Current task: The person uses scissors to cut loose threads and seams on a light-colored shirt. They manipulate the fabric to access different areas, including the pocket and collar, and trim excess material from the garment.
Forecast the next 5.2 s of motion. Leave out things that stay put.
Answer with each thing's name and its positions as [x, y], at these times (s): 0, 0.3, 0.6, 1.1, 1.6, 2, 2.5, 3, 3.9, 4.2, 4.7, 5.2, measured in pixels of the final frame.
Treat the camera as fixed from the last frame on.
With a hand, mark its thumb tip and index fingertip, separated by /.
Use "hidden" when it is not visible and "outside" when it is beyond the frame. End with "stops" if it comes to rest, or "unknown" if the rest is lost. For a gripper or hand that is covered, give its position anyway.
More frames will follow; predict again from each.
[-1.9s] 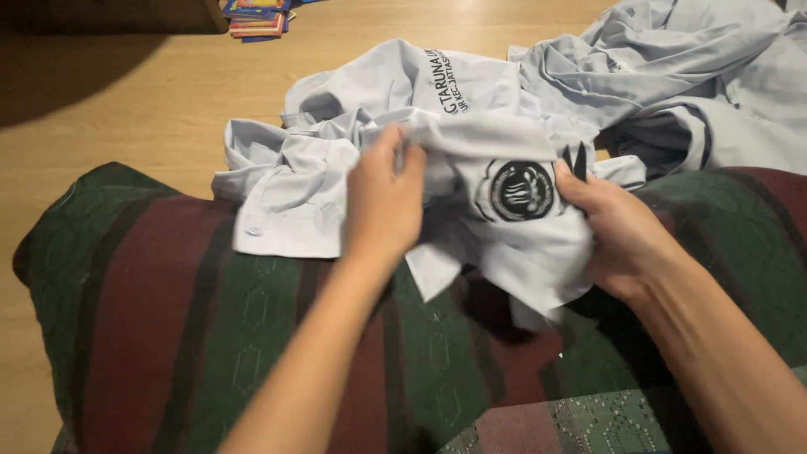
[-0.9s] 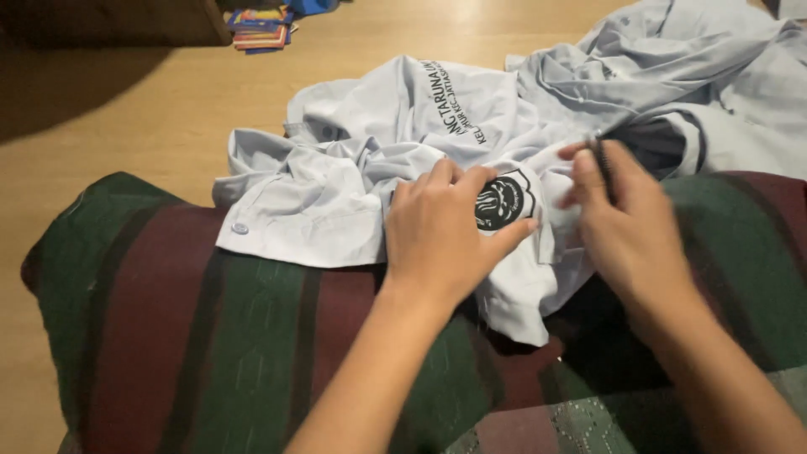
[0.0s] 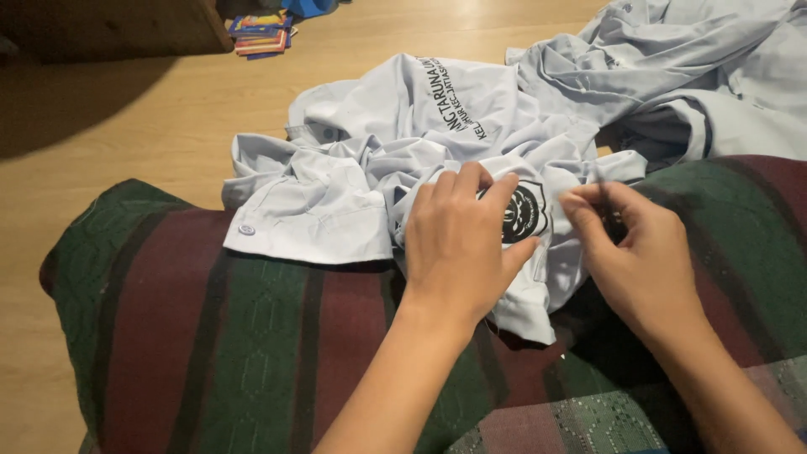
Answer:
small black thread scissors: [610, 214] [571, 210] [568, 220] [572, 226] [571, 228] [567, 225] [566, 229] [563, 222] [585, 220] [580, 221] [594, 216] [553, 229]
left hand: [525, 239]/[509, 179] [531, 220]/[505, 163] [535, 224]/[508, 161] [532, 222]/[506, 158] [531, 222]/[503, 160] [533, 221]/[503, 161] [529, 226]/[503, 163] [530, 225]/[503, 162] [516, 225]/[497, 181] [517, 204]/[505, 195] [498, 178]/[487, 186] [507, 201]/[495, 181]
right hand: [572, 209]/[568, 205] [570, 229]/[566, 197] [559, 236]/[560, 196] [557, 235]/[563, 197] [553, 234]/[560, 195] [553, 233]/[557, 194] [551, 237]/[555, 198] [552, 233]/[558, 196] [545, 220]/[535, 219] [551, 221]/[540, 224] [560, 216]/[568, 185] [536, 247]/[547, 200]

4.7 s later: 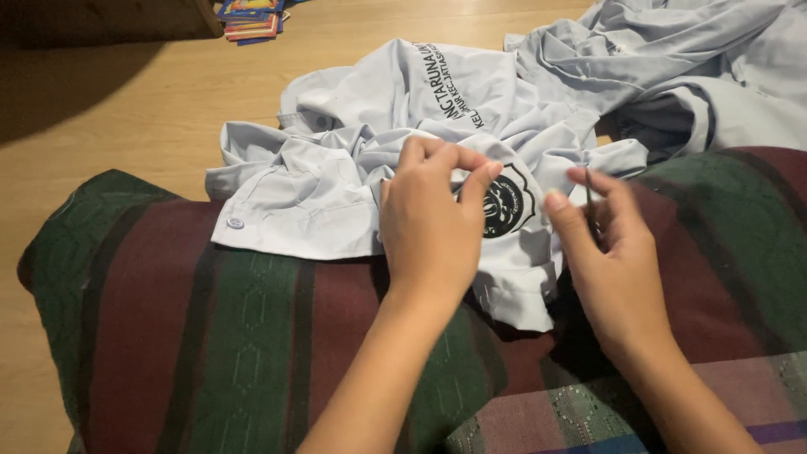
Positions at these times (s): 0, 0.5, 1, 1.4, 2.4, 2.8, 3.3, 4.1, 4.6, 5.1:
light blue shirt with black emblem and lettering: [425, 146] [426, 144] [423, 147] [419, 149] [415, 161] [416, 163] [411, 161] [419, 158] [437, 151] [451, 144]
small black thread scissors: [591, 208] [550, 222] [527, 202] [564, 209] [592, 161] [572, 202] [553, 196] [587, 183] [611, 209] [627, 208]
left hand: [493, 170]/[483, 179] [503, 193]/[490, 174] [489, 176]/[481, 179] [447, 160]/[441, 168] [366, 139]/[379, 146] [347, 155]/[360, 161] [361, 177]/[363, 140] [319, 150]/[312, 163] [379, 197]/[367, 160] [376, 179]/[360, 133]
right hand: [556, 208]/[565, 177] [532, 240]/[543, 192] [527, 222]/[516, 184] [537, 206]/[551, 180] [547, 167]/[589, 140] [585, 226]/[557, 188] [518, 177]/[513, 124] [574, 158]/[574, 175] [625, 163]/[614, 158] [651, 161]/[629, 145]

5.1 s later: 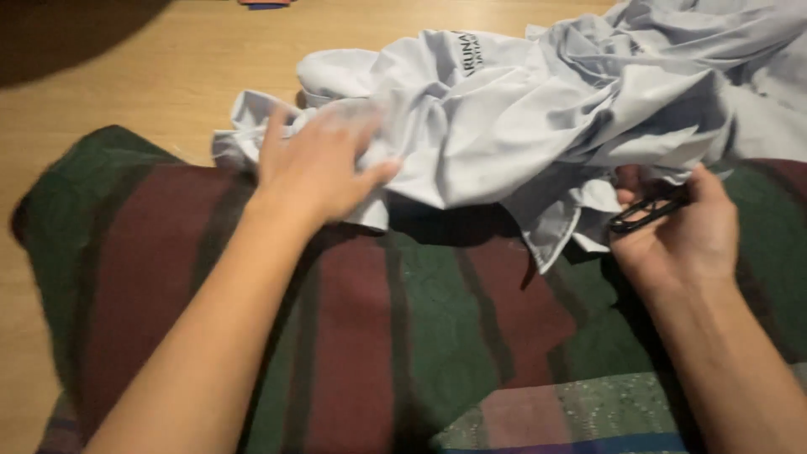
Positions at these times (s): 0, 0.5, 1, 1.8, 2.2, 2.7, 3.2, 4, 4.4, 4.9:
light blue shirt with black emblem and lettering: [473, 132] [464, 137] [461, 141] [457, 141] [467, 141] [485, 142] [467, 130] [441, 159] [436, 156] [434, 143]
small black thread scissors: [653, 208] [752, 182] [496, 201] [643, 161] [654, 156] [659, 160] [703, 106] [601, 163] [573, 183] [487, 167]
left hand: [392, 165]/[377, 117] [294, 177]/[307, 184] [313, 200]/[333, 167] [472, 217]/[477, 148] [234, 113]/[182, 108] [318, 145]/[265, 168] [331, 147]/[324, 103] [348, 127]/[359, 116] [272, 125]/[190, 73] [355, 213]/[359, 166]
right hand: [683, 160]/[660, 143] [686, 157]/[731, 147] [496, 223]/[476, 193] [622, 133]/[628, 125] [629, 131]/[639, 125] [628, 145]/[644, 127] [633, 99]/[633, 104] [545, 164]/[530, 172] [526, 193]/[545, 169] [447, 177]/[447, 170]

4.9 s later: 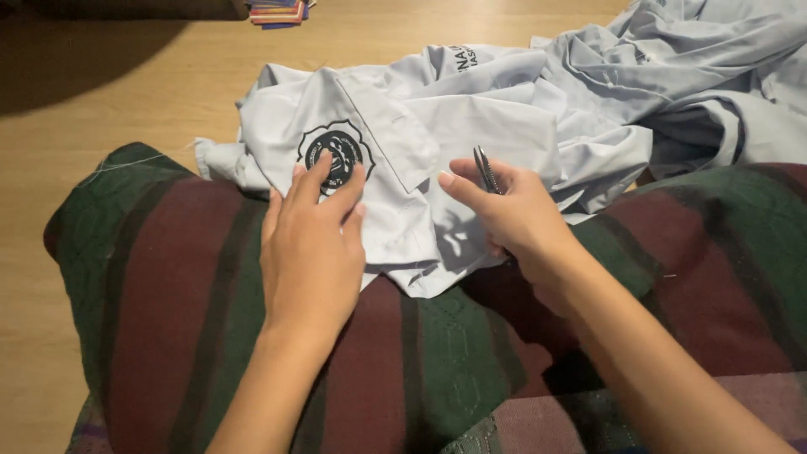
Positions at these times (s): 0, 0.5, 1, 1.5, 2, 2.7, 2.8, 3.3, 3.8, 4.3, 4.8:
light blue shirt with black emblem and lettering: [435, 151] [422, 151] stops
small black thread scissors: [487, 174] [408, 229] [475, 171] [434, 196] [438, 202] [442, 190] [445, 190] [448, 182] [457, 190] [454, 201] [470, 188]
left hand: [358, 218]/[362, 173] [336, 139]/[297, 127] [351, 201]/[357, 164] [352, 201]/[352, 189] [346, 172]/[335, 184] [368, 167]/[370, 176] [376, 167]/[374, 172] [367, 159]/[367, 174] [413, 214]/[393, 200] [421, 216]/[393, 212] [419, 225]/[400, 218]
right hand: [447, 184]/[448, 177] [391, 258]/[345, 222] [426, 166]/[415, 135] [389, 201]/[389, 185] [395, 204]/[390, 187] [413, 207]/[416, 167] [410, 210]/[413, 165] [427, 197]/[418, 156] [434, 208]/[418, 165] [425, 218]/[414, 178] [442, 205]/[436, 161]

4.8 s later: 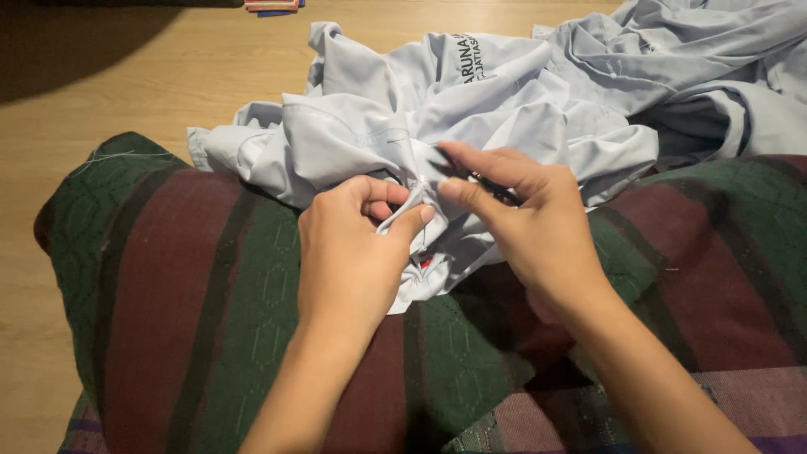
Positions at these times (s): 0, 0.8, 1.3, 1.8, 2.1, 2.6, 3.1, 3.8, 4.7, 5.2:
light blue shirt with black emblem and lettering: [426, 144] [425, 142] [425, 144] [435, 139] [436, 141] [438, 142] [445, 140] [449, 150] [434, 153] [432, 148]
small black thread scissors: [477, 178] [449, 193] [489, 148] [400, 220] [396, 231] [363, 251] [368, 259] [552, 170] [662, 86] [509, 136]
left hand: [424, 216]/[404, 209] [415, 208]/[414, 200] [415, 216]/[413, 190] [400, 138]/[353, 164] [334, 151]/[329, 172] [316, 83]/[285, 119] [266, 108]/[255, 138] [365, 124]/[340, 100] [331, 122]/[365, 134] [338, 132]/[369, 154]
right hand: [448, 195]/[441, 150] [429, 204]/[425, 169] [480, 155]/[472, 129] [417, 234]/[384, 185] [402, 237]/[377, 194] [357, 234]/[357, 218] [370, 243]/[363, 221] [515, 175]/[505, 190] [599, 98]/[606, 90] [434, 167]/[450, 123]

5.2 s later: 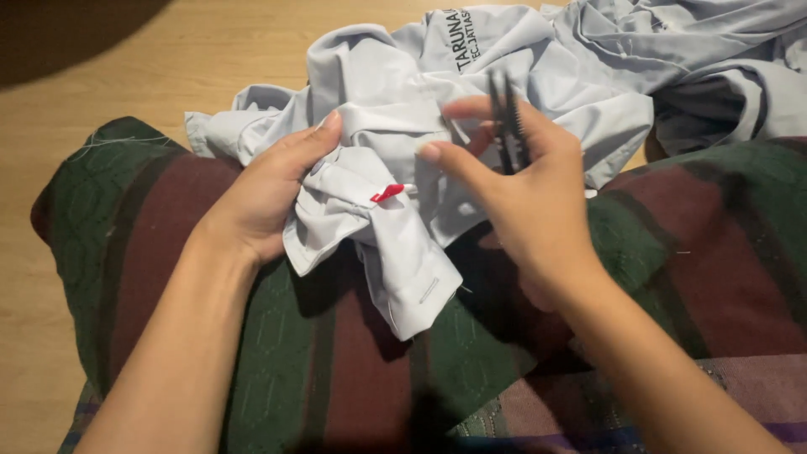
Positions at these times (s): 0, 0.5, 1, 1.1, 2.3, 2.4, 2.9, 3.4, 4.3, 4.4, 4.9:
small black thread scissors: [507, 124] [536, 139] [448, 155] [447, 157] [555, 142] [539, 150] [484, 183] [481, 172] [466, 185] [468, 185] [479, 189]
left hand: [332, 124]/[365, 146] [307, 116]/[343, 121] [313, 119]/[345, 126] [313, 119]/[347, 127] [467, 183]/[462, 173] [459, 185]/[459, 185] [445, 173]/[453, 170] [415, 154]/[429, 152] stops
right hand: [431, 158]/[446, 112] [506, 128]/[496, 170] [410, 176]/[409, 182] [414, 175]/[410, 181] [517, 145]/[512, 150] [564, 123]/[530, 133] [490, 206]/[479, 183] [478, 192]/[469, 170] [466, 193]/[461, 179] [462, 192]/[460, 179] [461, 191]/[454, 178]

